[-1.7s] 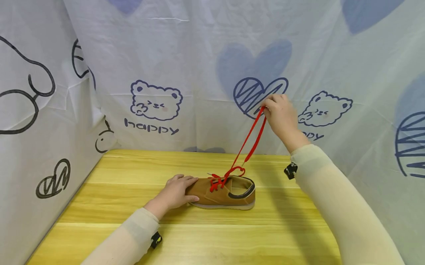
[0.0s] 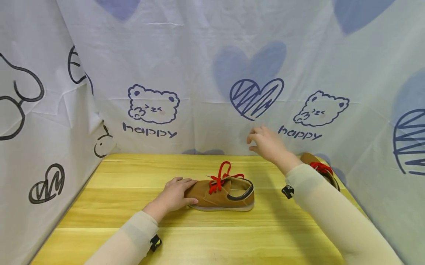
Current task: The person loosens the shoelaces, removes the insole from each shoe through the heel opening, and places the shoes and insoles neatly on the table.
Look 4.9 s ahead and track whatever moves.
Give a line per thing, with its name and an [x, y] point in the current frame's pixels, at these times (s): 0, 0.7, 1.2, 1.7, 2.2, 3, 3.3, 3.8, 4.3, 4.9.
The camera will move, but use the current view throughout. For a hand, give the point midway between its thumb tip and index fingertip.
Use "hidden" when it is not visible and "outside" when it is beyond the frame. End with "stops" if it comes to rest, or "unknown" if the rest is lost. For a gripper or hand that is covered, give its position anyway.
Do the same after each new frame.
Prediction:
right hand: [245, 146] [242, 159] [239, 171] [239, 178] [242, 181] [243, 185] [237, 182] [235, 184] [229, 191] [227, 187]

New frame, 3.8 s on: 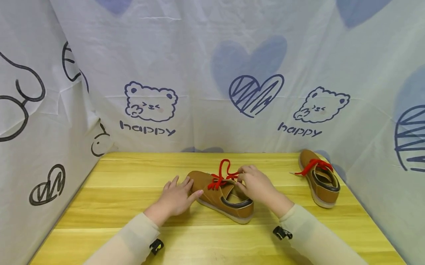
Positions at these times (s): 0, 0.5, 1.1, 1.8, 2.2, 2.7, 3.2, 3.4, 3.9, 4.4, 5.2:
left hand: [197, 182] [200, 172] [208, 183] [208, 182] [208, 181] [206, 186] [200, 187] [199, 188] [205, 184] [205, 179] [196, 182]
right hand: [235, 182] [229, 190] [226, 186] [225, 189] [224, 186] [226, 185] [233, 187] [235, 188] [229, 184] [226, 178] [236, 180]

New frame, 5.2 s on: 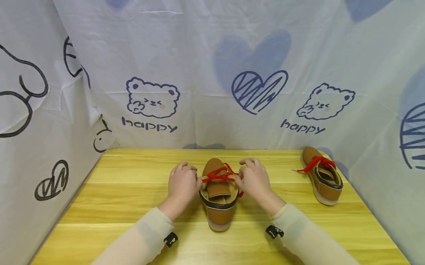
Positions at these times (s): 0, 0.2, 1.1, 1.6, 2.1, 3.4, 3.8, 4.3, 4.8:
left hand: [198, 179] [198, 179] [205, 182] [200, 170] [204, 163] [201, 173] [204, 166] [201, 170] [200, 169]
right hand: [238, 177] [237, 177] [231, 179] [233, 182] [232, 187] [237, 182] [242, 190] [244, 185] [247, 183]

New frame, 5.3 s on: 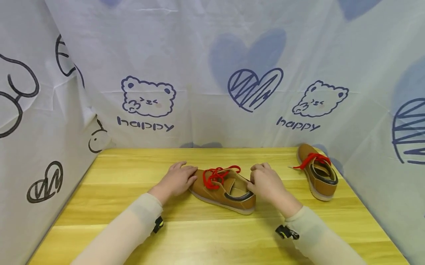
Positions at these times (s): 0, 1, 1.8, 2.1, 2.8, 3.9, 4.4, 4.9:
tan insole: hidden hidden hidden hidden [234, 183] [243, 178] [247, 180] [251, 181]
left hand: [197, 171] [190, 179] [195, 182] [196, 183] unknown
right hand: [247, 183] [242, 176] [229, 182] [231, 185] [231, 177] [237, 163] [247, 171] [255, 173]

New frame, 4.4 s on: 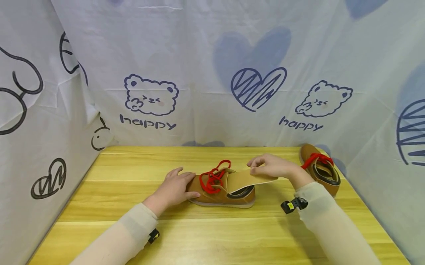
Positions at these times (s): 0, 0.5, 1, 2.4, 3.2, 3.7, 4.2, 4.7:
tan insole: [249, 180] [253, 181] [258, 181] [263, 183] [273, 181] [273, 173] [267, 170] [262, 174]
right hand: [249, 171] [257, 173] [266, 172] [256, 171] [266, 168] [268, 160] [267, 159] [265, 165]

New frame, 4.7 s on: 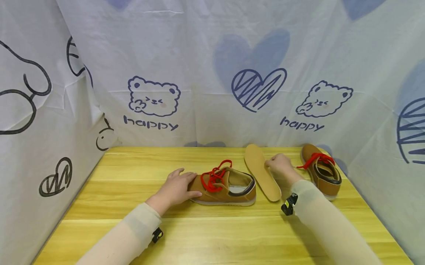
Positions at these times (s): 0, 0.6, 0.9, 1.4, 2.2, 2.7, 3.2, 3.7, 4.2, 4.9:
right hand: [266, 164] [265, 166] [267, 168] [267, 166] [256, 167] [248, 172] [247, 176] [246, 181] [247, 180] [239, 179]

